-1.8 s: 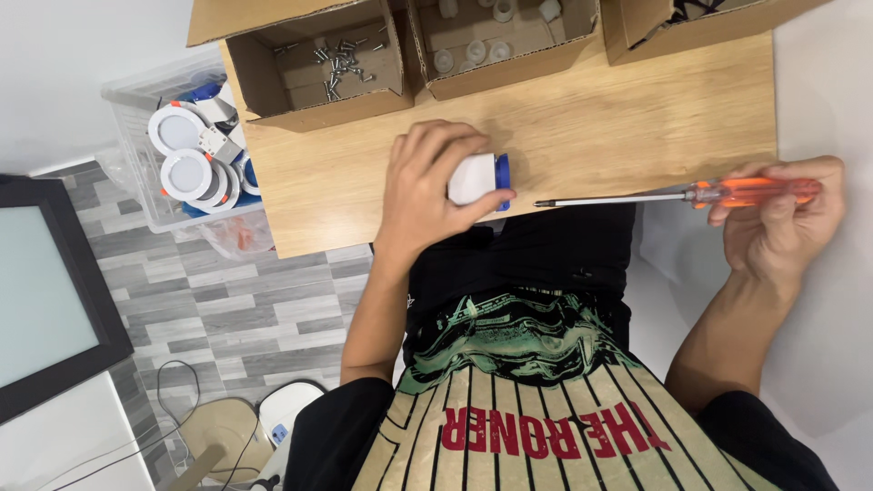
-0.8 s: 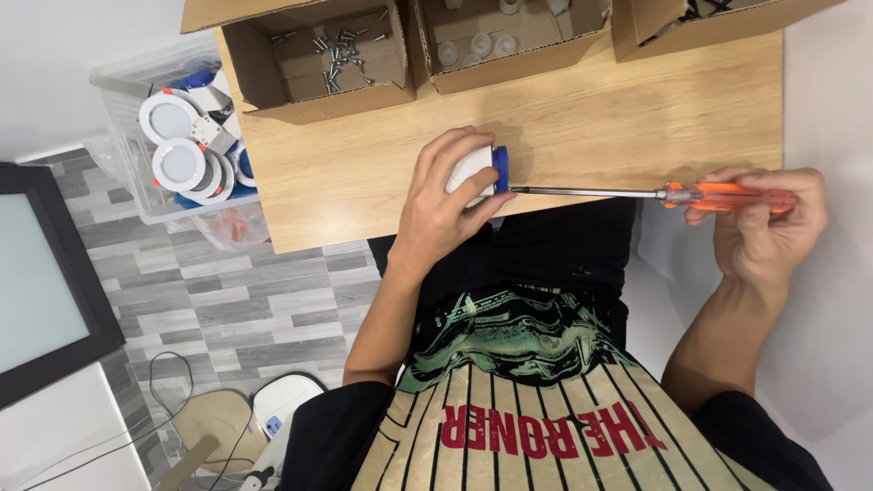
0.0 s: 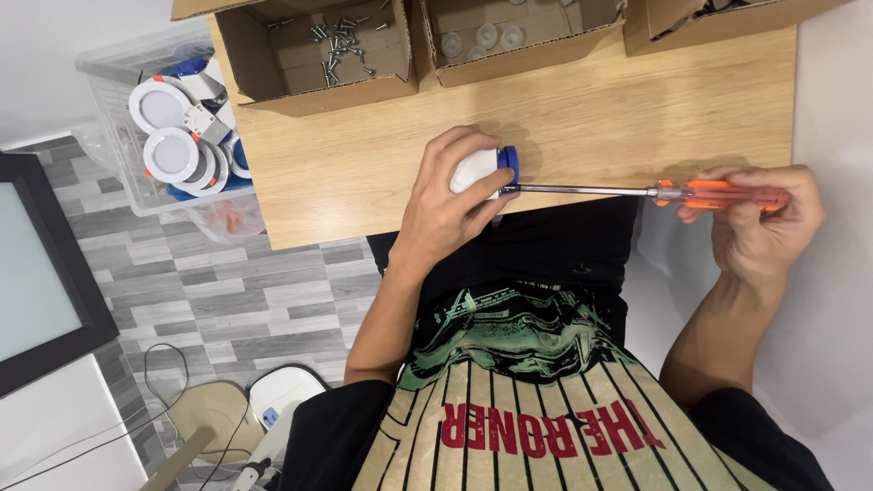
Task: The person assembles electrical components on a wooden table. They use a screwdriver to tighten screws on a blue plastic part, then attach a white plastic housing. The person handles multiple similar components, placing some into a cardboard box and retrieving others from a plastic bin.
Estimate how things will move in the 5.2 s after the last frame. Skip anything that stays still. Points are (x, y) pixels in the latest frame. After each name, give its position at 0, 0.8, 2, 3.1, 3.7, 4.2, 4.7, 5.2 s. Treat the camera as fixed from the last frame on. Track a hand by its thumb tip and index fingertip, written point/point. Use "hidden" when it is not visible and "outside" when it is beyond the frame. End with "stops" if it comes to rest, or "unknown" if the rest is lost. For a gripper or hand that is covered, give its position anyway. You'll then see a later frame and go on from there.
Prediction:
right hand: (741, 208)/(740, 184) (741, 199)/(717, 183) (701, 202)/(696, 177) (684, 210)/(698, 189) (694, 190)/(689, 187) (696, 196)/(682, 183) (695, 206)/(691, 178) (694, 208)/(714, 180)

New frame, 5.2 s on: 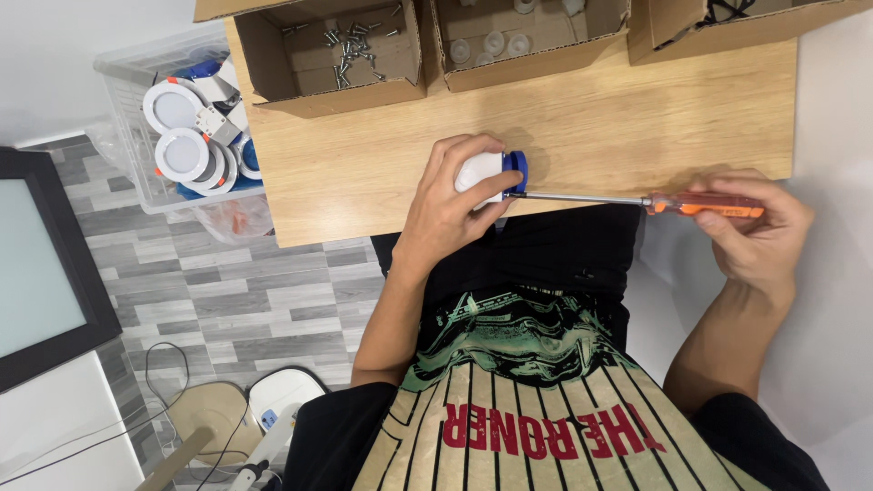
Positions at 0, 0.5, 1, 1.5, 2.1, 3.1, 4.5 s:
orange-handled screwdriver: (642, 202) (641, 203) (641, 204) (640, 201) (638, 204) (675, 207) (664, 201)
left hand: (516, 189)/(517, 175) (517, 189)/(518, 175) (512, 193)/(518, 178) (507, 192)/(517, 178) (504, 193)/(511, 180) (510, 188)/(508, 188) (522, 207)/(494, 169)
right hand: (695, 214)/(716, 187) (692, 213)/(704, 197) (696, 204)/(697, 190) (703, 188)/(695, 182) (695, 196)/(690, 190) (719, 232)/(748, 218) (742, 216)/(746, 194)

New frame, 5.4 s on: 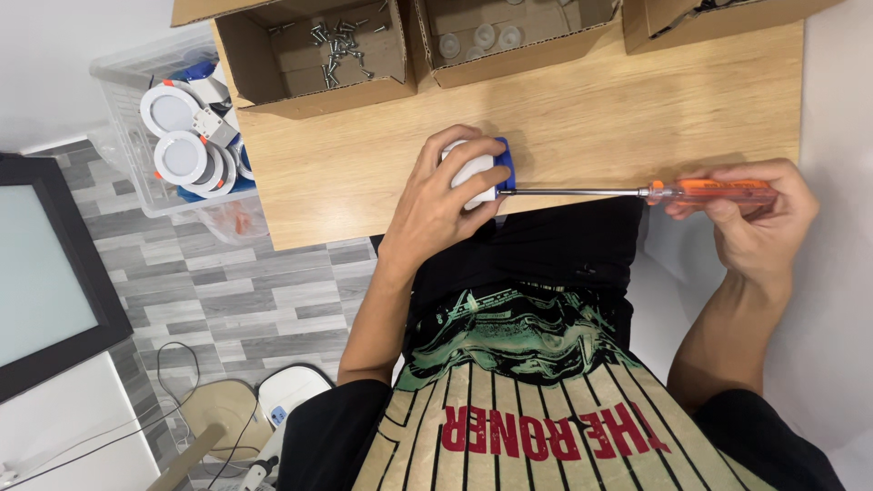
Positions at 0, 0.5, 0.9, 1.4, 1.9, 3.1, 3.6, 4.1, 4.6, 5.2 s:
right hand: (713, 205)/(720, 177) (694, 204)/(710, 187) (705, 195)/(687, 174) (683, 216)/(686, 179) (680, 210)/(706, 189) (693, 177)/(677, 187) (683, 220)/(697, 184) (690, 203)/(697, 190) (697, 193)/(688, 190) (701, 200)/(685, 180)

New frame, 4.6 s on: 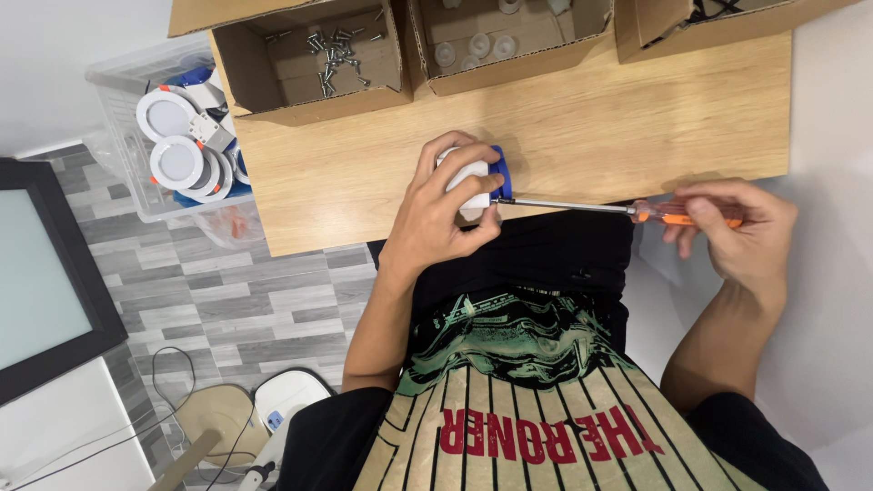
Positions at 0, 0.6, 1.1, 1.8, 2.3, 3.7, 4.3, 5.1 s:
orange-handled screwdriver: (628, 210) (623, 207) (638, 207) (655, 180) (613, 137) (602, 136) (623, 206) (623, 206)
white plastic socket housing: (468, 181) (467, 183) (468, 184) (473, 177) (473, 177) (474, 184) (460, 163) (460, 163)
blue socket with black core: (501, 173) (500, 172) (500, 172) (507, 173) (507, 173) (464, 189) (508, 299) (491, 339)
small metal screw: (495, 200) (494, 200) (496, 199) (442, 150) hidden hidden hidden hidden
left hand: (494, 199)/(498, 187) (490, 198)/(497, 187) (498, 195)/(498, 186) (441, 162)/(428, 161) (480, 165)/(464, 119) (500, 218)/(489, 168) (488, 330)/(494, 260) (498, 373)/(480, 307)
right hand: (691, 199)/(682, 195) (694, 205)/(679, 186) (686, 233)/(711, 210) (694, 201)/(725, 189) (639, 156)/(656, 138) (628, 152)/(641, 138) (529, 278)/(527, 266) (532, 323)/(534, 330)

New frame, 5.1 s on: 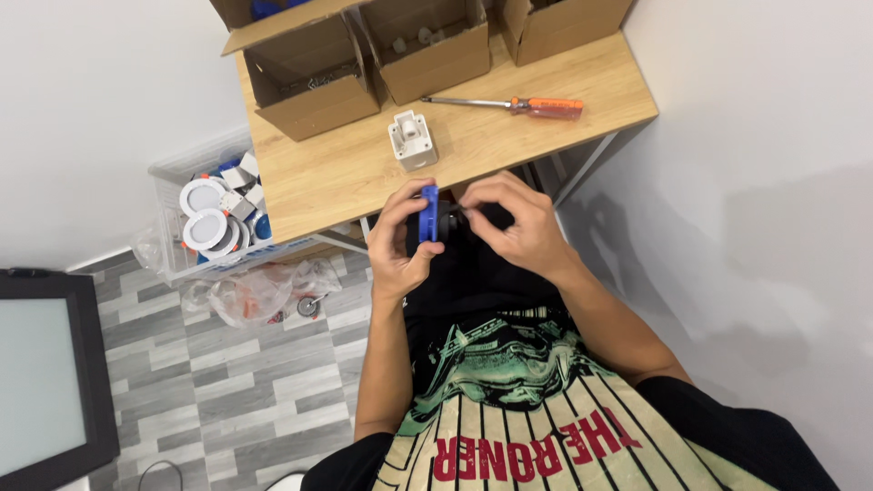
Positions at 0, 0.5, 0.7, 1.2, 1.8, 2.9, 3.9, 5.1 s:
orange-handled screwdriver: (505, 105) (505, 105) (505, 105) (497, 92) (504, 178) (485, 236) (494, 248) (494, 267)
blue socket with black core: (434, 218) (358, 218) (376, 220) (432, 213) (432, 206) (437, 208) (430, 207) (436, 214)
thin black gasket: (458, 213) (560, 84) outside hidden hidden hidden hidden hidden
left hand: (443, 247)/(423, 198) (322, 224)/(350, 196) (337, 215)/(379, 199) (402, 199)/(440, 197) (405, 194)/(438, 191) (421, 188)/(450, 194) (408, 186)/(442, 193) (416, 192)/(450, 202)
right hand: (465, 207)/(464, 205) (597, 85)/(598, 83) outside (493, 98)/(493, 79) (513, 189)/(500, 177) (501, 248)/(479, 232) (505, 261)/(485, 244) (501, 271)/(476, 253)

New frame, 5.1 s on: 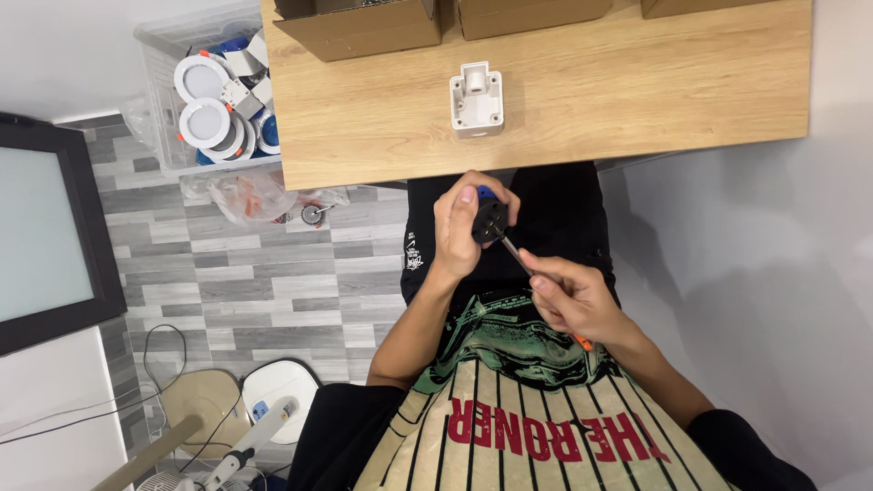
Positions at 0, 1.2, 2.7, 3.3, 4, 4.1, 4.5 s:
orange-handled screwdriver: (536, 278) (518, 259) (525, 268) (617, 98) (605, 64) (607, 68) (625, 19)
blue socket with black core: (488, 218) (477, 223) (480, 202) outside outside outside outside
left hand: (470, 186)/(508, 202) (461, 193)/(499, 207) (462, 165)/(514, 182) unknown
right hand: (542, 282)/(519, 258) (536, 276)/(515, 257) (534, 267)/(508, 243) (595, 86)/(596, 90) (594, 76)/(566, 65) (587, 74)/(569, 63) (674, 7)/outside

